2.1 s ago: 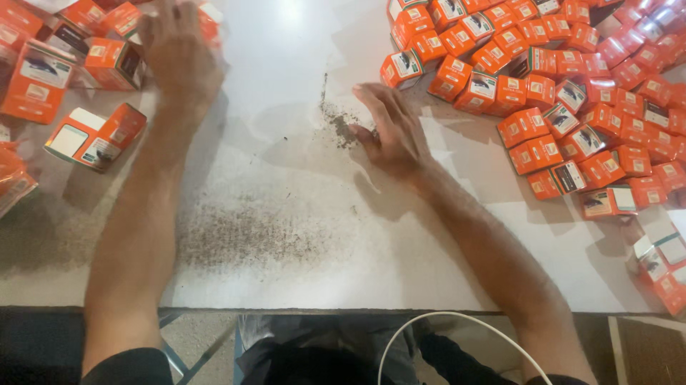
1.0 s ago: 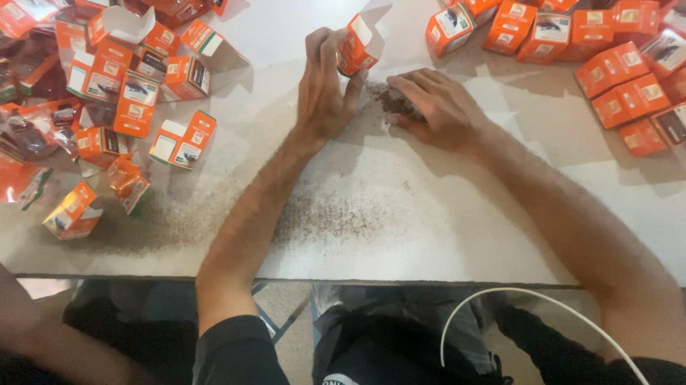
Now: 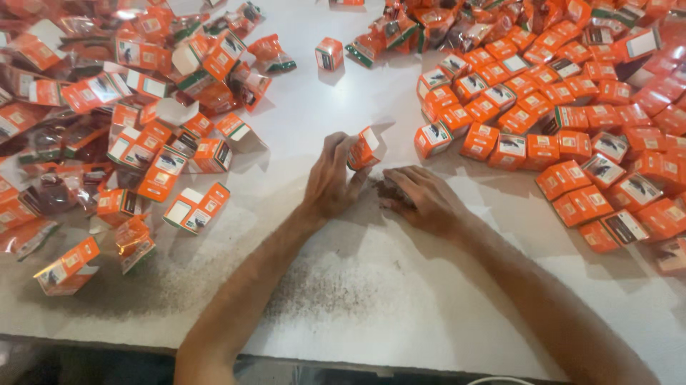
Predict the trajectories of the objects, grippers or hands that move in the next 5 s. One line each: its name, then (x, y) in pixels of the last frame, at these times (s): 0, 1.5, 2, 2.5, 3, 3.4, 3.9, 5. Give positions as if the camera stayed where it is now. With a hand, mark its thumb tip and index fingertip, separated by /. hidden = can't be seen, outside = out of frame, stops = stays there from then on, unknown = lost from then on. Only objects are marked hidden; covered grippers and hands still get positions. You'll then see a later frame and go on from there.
small orange carton: (364, 150) (399, 177) (395, 181) (403, 184) (401, 183) (395, 187) (391, 186) (393, 182)
orange plastic packet: hidden (303, 122) (341, 154) (400, 186) (397, 179) (392, 182) hidden hidden
left hand: (368, 168)/(353, 136) (316, 125)/(294, 106) (347, 155)/(340, 140) (390, 198)/(396, 163) (388, 181)/(373, 156) (386, 176)/(379, 171) (381, 173)/(388, 173) (389, 200)/(391, 181)
right hand: (384, 206)/(386, 172) (395, 197)/(406, 159) (395, 202)/(399, 171) (398, 196)/(399, 171) (394, 208)/(399, 174) (395, 204)/(396, 175) (392, 203)/(396, 182) (391, 200)/(396, 159)

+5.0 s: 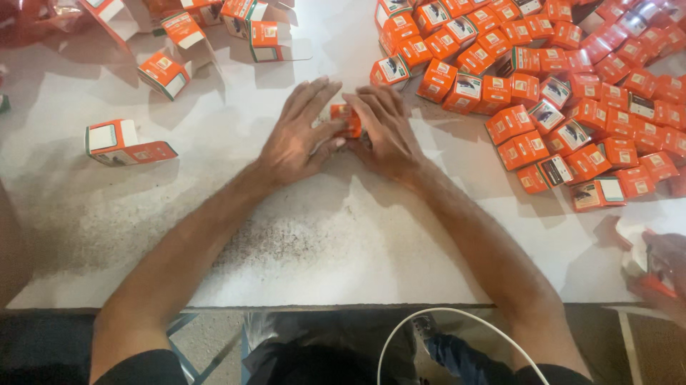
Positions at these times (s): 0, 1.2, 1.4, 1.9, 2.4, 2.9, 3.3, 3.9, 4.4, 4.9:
small orange carton: (345, 121) (366, 82) stops
small orange carton: (270, 41) (346, 118) (337, 117) (329, 133) (351, 146) (341, 139) (329, 136) (329, 142) (336, 140) (341, 142)
orange plastic packet: hidden hidden hidden (141, 73) (347, 138) (336, 142) (331, 138) hidden hidden hidden
left hand: (341, 141)/(344, 119) (96, 30)/outside (135, 61)/outside (154, 85)/(141, 60) (338, 155)/(338, 128) (331, 135)/(329, 128) (323, 126)/(318, 126) (328, 135)/(328, 129) (331, 154)/(329, 138) (327, 168)/(325, 160)
right hand: (343, 141)/(349, 95) (341, 140)/(353, 92) (330, 145)/(345, 96) (324, 157)/(332, 126) (332, 174)/(329, 141) (330, 167)/(330, 125) (325, 167)/(339, 126) (331, 164)/(334, 139) (338, 159)/(355, 129) (336, 159)/(344, 117)

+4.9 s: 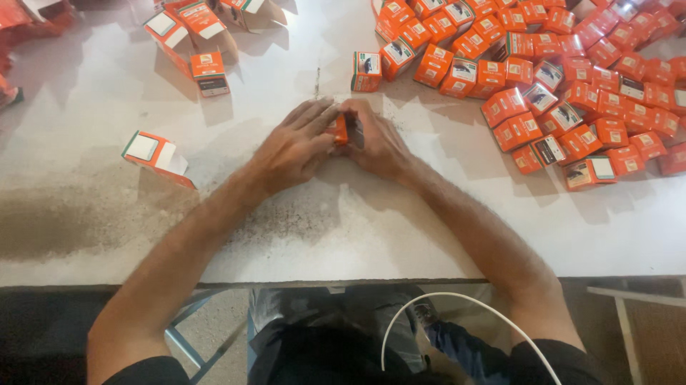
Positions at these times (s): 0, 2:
small orange carton: (341, 128) (391, 97)
small orange carton: (209, 73) (331, 114)
left hand: (328, 154)/(326, 146) outside
right hand: (336, 146)/(344, 105) (331, 135)/(351, 83)

